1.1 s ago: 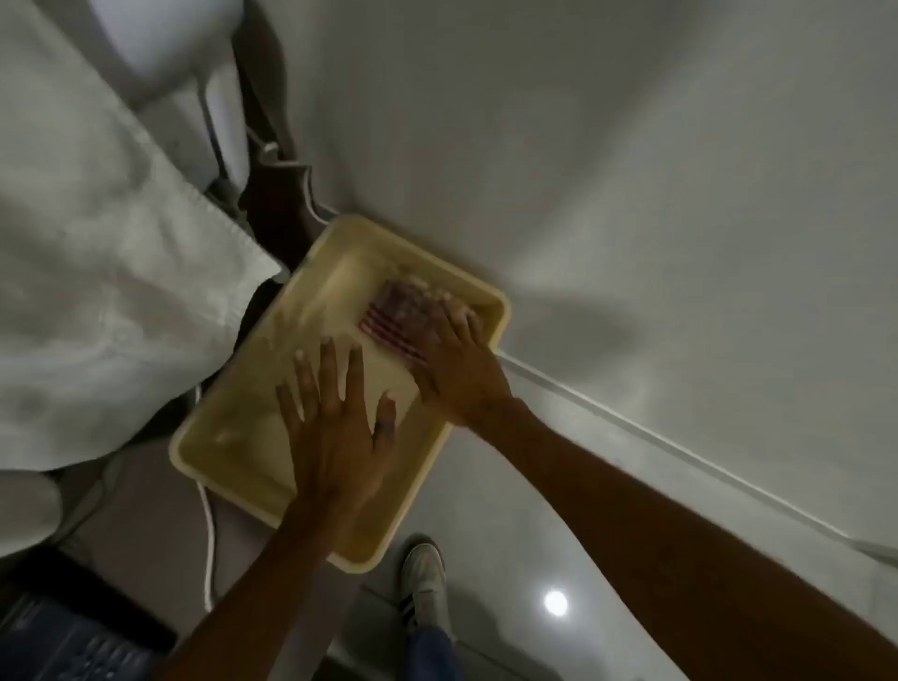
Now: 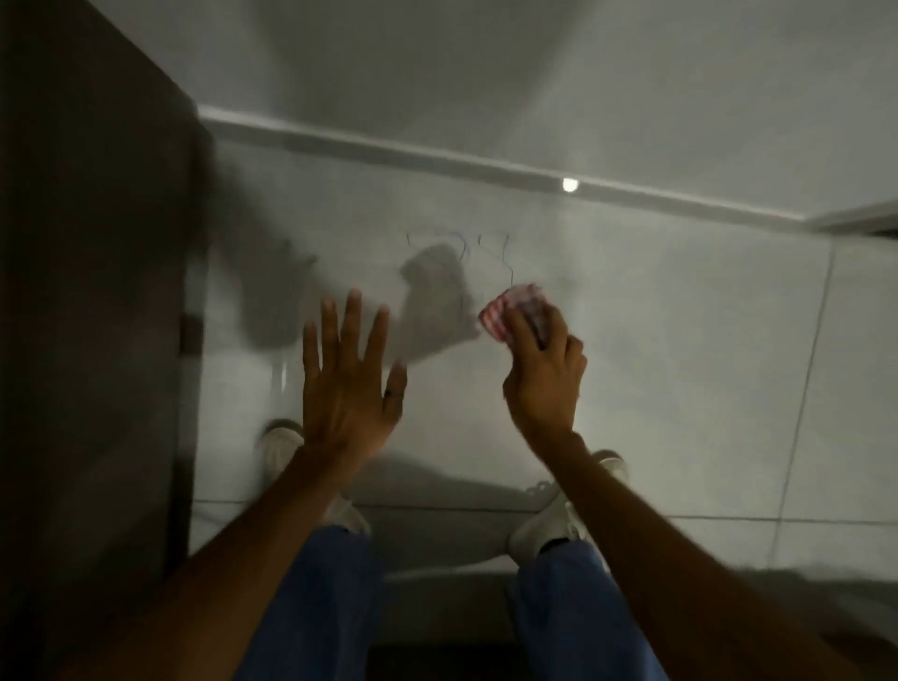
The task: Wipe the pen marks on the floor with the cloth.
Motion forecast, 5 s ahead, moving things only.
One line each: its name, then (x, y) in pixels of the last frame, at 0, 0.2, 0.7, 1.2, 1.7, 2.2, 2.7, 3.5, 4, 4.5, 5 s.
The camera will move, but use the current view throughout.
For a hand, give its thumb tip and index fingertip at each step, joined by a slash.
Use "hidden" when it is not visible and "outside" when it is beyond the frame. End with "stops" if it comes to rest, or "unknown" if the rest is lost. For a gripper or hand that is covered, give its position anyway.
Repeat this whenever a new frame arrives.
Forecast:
red and white checked cloth: (515, 316) (526, 299) (494, 237) (438, 234) (438, 226) (420, 291) (471, 307) (440, 245) (481, 326) (523, 246) (377, 207)
left hand: (402, 356)/(377, 300) (402, 339)/(379, 299) (389, 328)/(370, 293) stops
right hand: (524, 360)/(515, 306) (513, 327)/(532, 289) (480, 253)/(491, 214) (430, 251)/(436, 210) (413, 241)/(430, 202) (412, 310)/(419, 270) (469, 329)/(470, 293) (424, 261)/(439, 224) (476, 349)/(473, 316) (497, 256)/(531, 228) (370, 243)/(368, 193)

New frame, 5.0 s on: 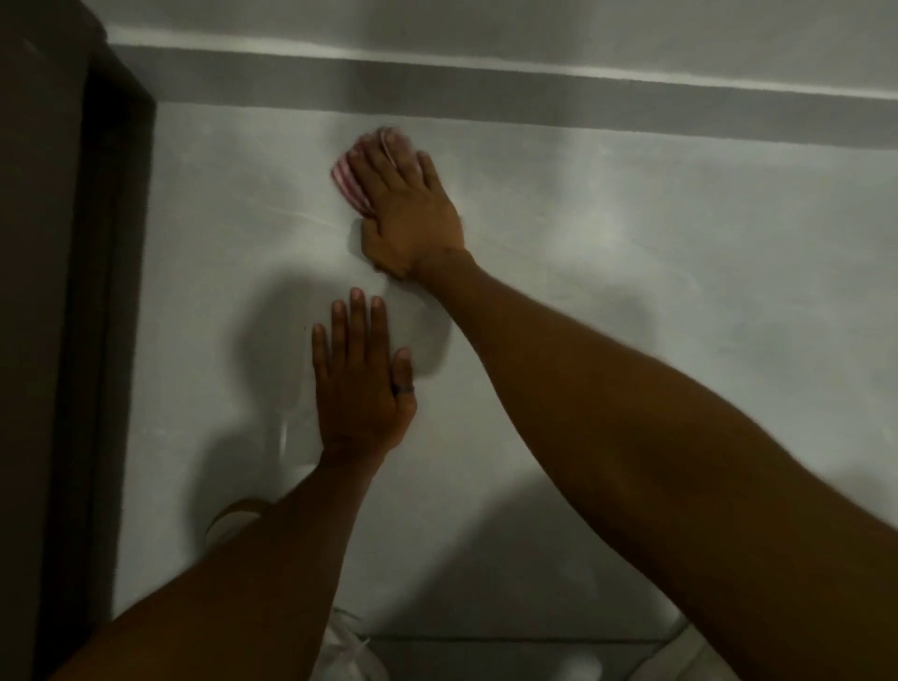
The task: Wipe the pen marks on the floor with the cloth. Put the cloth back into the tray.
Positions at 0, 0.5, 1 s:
red and white checked cloth: (373, 168) (432, 440) hidden
left hand: (396, 344)/(364, 299) (353, 349)/(390, 386) unknown
right hand: (366, 222)/(360, 151) (435, 418)/(391, 367) unknown

